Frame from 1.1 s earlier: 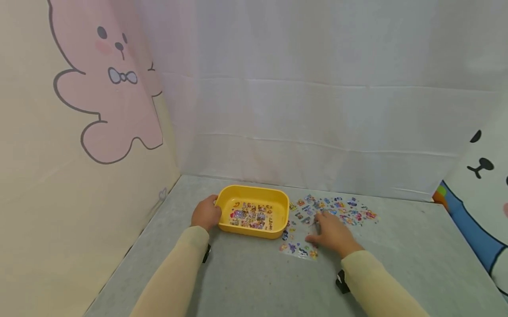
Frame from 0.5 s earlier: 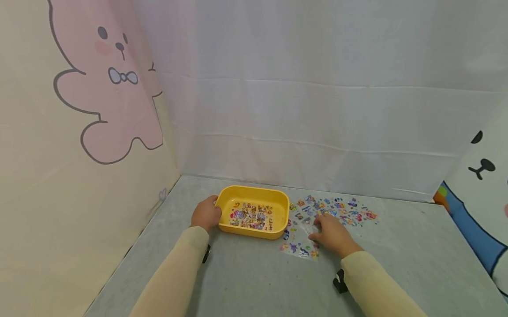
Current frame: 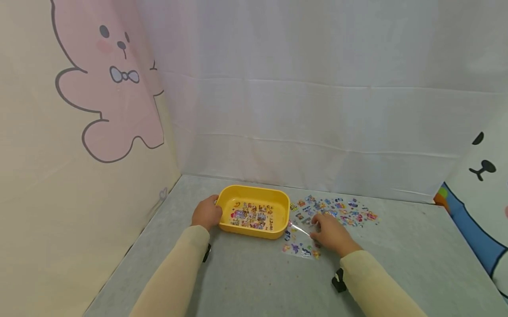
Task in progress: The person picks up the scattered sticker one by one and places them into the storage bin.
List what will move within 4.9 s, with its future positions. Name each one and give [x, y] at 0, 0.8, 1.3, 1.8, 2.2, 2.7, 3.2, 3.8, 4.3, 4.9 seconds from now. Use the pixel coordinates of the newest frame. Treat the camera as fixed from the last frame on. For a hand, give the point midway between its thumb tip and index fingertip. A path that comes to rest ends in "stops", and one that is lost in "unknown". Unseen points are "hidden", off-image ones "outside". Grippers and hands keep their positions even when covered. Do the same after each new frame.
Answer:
clear sheet of colorful cartoon stickers: [302, 240] [306, 240] [303, 236] [310, 236] [312, 236] [316, 237] [318, 227] [303, 217] [286, 213] [268, 215]
right hand: [310, 231] [314, 229] [312, 228] [318, 223] [322, 224] [325, 224] [330, 219] [316, 212] [301, 207] [287, 202]

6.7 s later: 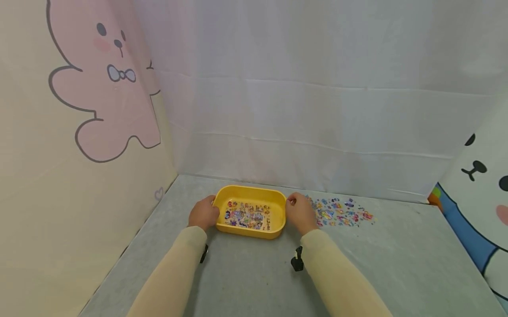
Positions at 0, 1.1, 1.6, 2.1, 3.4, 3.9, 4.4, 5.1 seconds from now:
right hand: [287, 202] [355, 204] [364, 210] [369, 217] [369, 219] [368, 218] [372, 213] [372, 217]

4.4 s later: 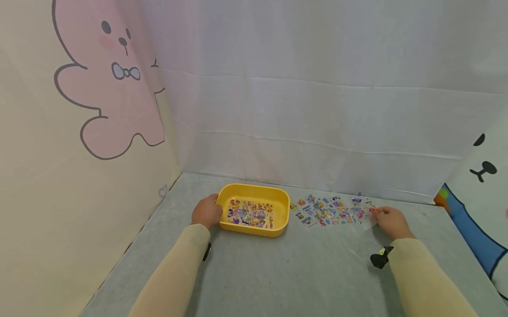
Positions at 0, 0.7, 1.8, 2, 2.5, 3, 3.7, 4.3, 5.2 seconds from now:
clear sheet of colorful cartoon stickers: [356, 210] [358, 211] [360, 208] [351, 208] [327, 210] [301, 209] [272, 202] [259, 207] [249, 214]
right hand: [376, 213] [376, 218] [371, 217] [363, 217] [337, 220] [313, 217] [286, 207] [273, 208] [279, 212]

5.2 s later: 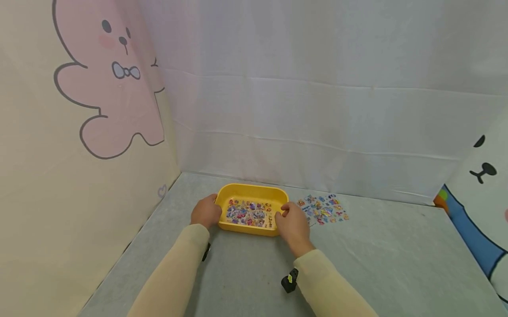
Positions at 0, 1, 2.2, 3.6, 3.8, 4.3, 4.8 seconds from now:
right hand: [278, 212] [305, 209] [342, 216] stops

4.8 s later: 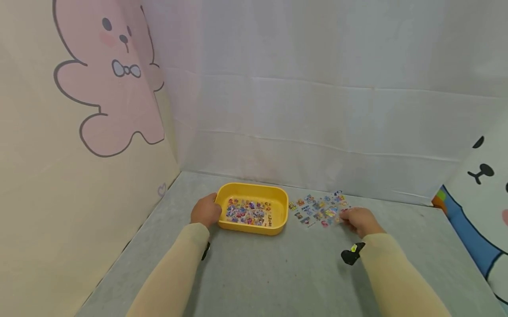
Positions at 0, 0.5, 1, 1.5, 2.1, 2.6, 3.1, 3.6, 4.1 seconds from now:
clear sheet of colorful cartoon stickers: [331, 209] [325, 211] [319, 211] [315, 204] [308, 203] [286, 207] [275, 207] [267, 207] [258, 209]
right hand: [341, 217] [335, 222] [328, 220] [327, 212] [317, 214] [291, 214] [282, 213] [274, 205] [272, 215]

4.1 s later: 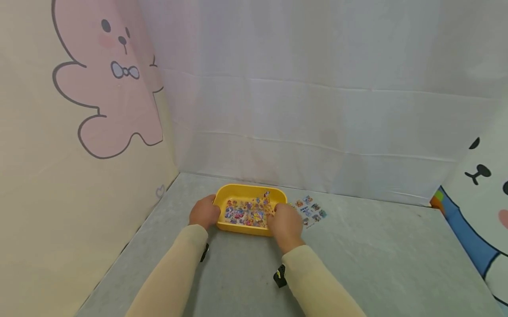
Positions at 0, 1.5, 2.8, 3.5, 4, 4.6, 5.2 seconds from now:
clear sheet of colorful cartoon stickers: [310, 211] [310, 211] [301, 212] stops
right hand: [270, 216] [300, 197] [305, 205] [305, 205] [307, 206] [311, 207] [312, 212]

